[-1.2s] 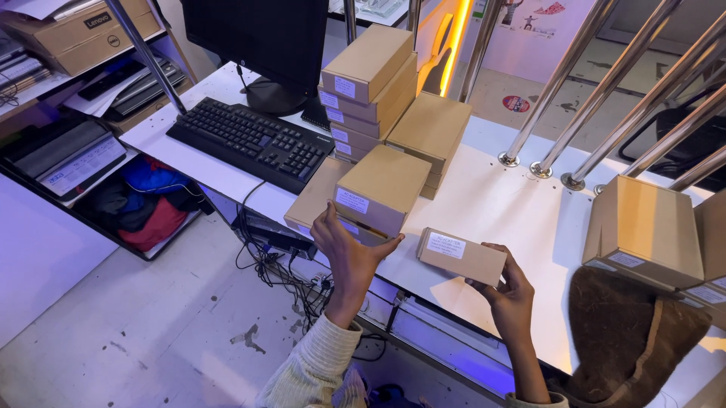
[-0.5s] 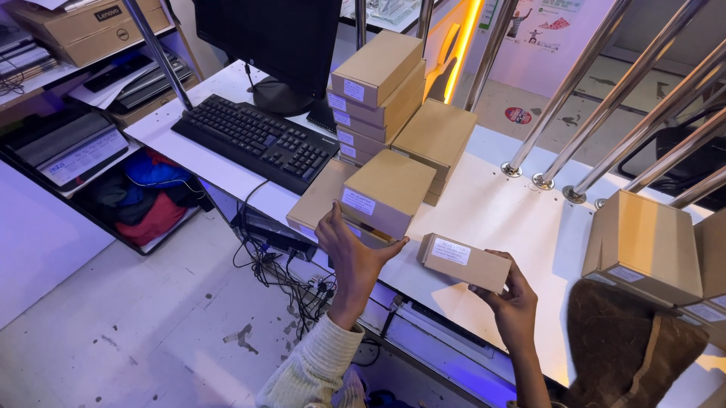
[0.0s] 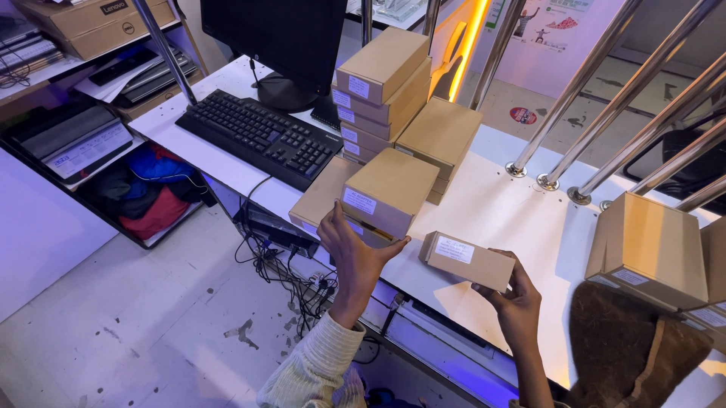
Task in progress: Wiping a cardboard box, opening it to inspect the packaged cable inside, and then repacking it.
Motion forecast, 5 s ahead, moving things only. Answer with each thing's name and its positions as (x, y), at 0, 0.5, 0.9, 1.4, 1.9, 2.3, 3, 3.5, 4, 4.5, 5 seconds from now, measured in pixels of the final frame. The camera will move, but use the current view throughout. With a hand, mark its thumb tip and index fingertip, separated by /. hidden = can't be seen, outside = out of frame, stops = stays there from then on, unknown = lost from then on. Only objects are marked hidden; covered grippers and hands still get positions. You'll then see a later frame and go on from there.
brown cardboard box with white label: (390, 192) (390, 191) (390, 192) (392, 192) (388, 190) (389, 189) (386, 184) (311, 181) (307, 201) (325, 203) (315, 205)
brown cardboard box with white label: (467, 261) (465, 263) (467, 263) (467, 265) (465, 267) (464, 265) (466, 268) (457, 236) (396, 180) (403, 182) (393, 183)
left hand: (407, 240)/(336, 200) (409, 239)/(338, 201) (410, 239)/(338, 204) (414, 240)/(342, 204) (409, 239)/(339, 211) (409, 238)/(339, 211) (402, 229)/(334, 195) (324, 236)/(241, 209) (331, 263)/(227, 228) (361, 254)/(254, 218) (356, 254)/(245, 224)
right hand: (476, 287)/(491, 254) (475, 287)/(490, 255) (476, 288)/(492, 254) (476, 291)/(492, 258) (475, 294)/(492, 260) (475, 296)/(492, 260) (475, 296)/(493, 261) (469, 274)/(486, 257) (422, 213)/(405, 203) (414, 218)/(405, 208) (412, 212)/(403, 203)

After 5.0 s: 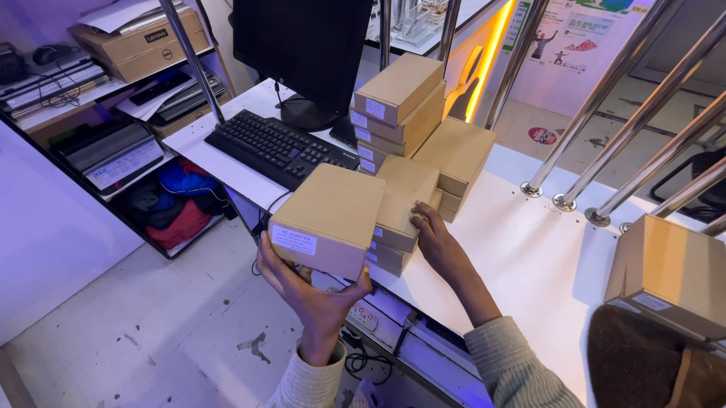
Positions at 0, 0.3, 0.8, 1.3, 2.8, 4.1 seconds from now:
brown cardboard box with white label: (328, 219) (326, 219) (346, 215) (365, 212) (501, 283) (567, 326)
left hand: (365, 266)/(263, 234) (363, 264)/(262, 233) (380, 264)/(283, 225) (401, 265)/(307, 222) (478, 305)/(446, 237) (565, 307)/(538, 310)
right hand: (424, 229)/(414, 220) (419, 235)/(411, 221) (407, 254)/(405, 219) (429, 284)/(450, 246) (513, 320)/(537, 294) (601, 368)/(645, 367)

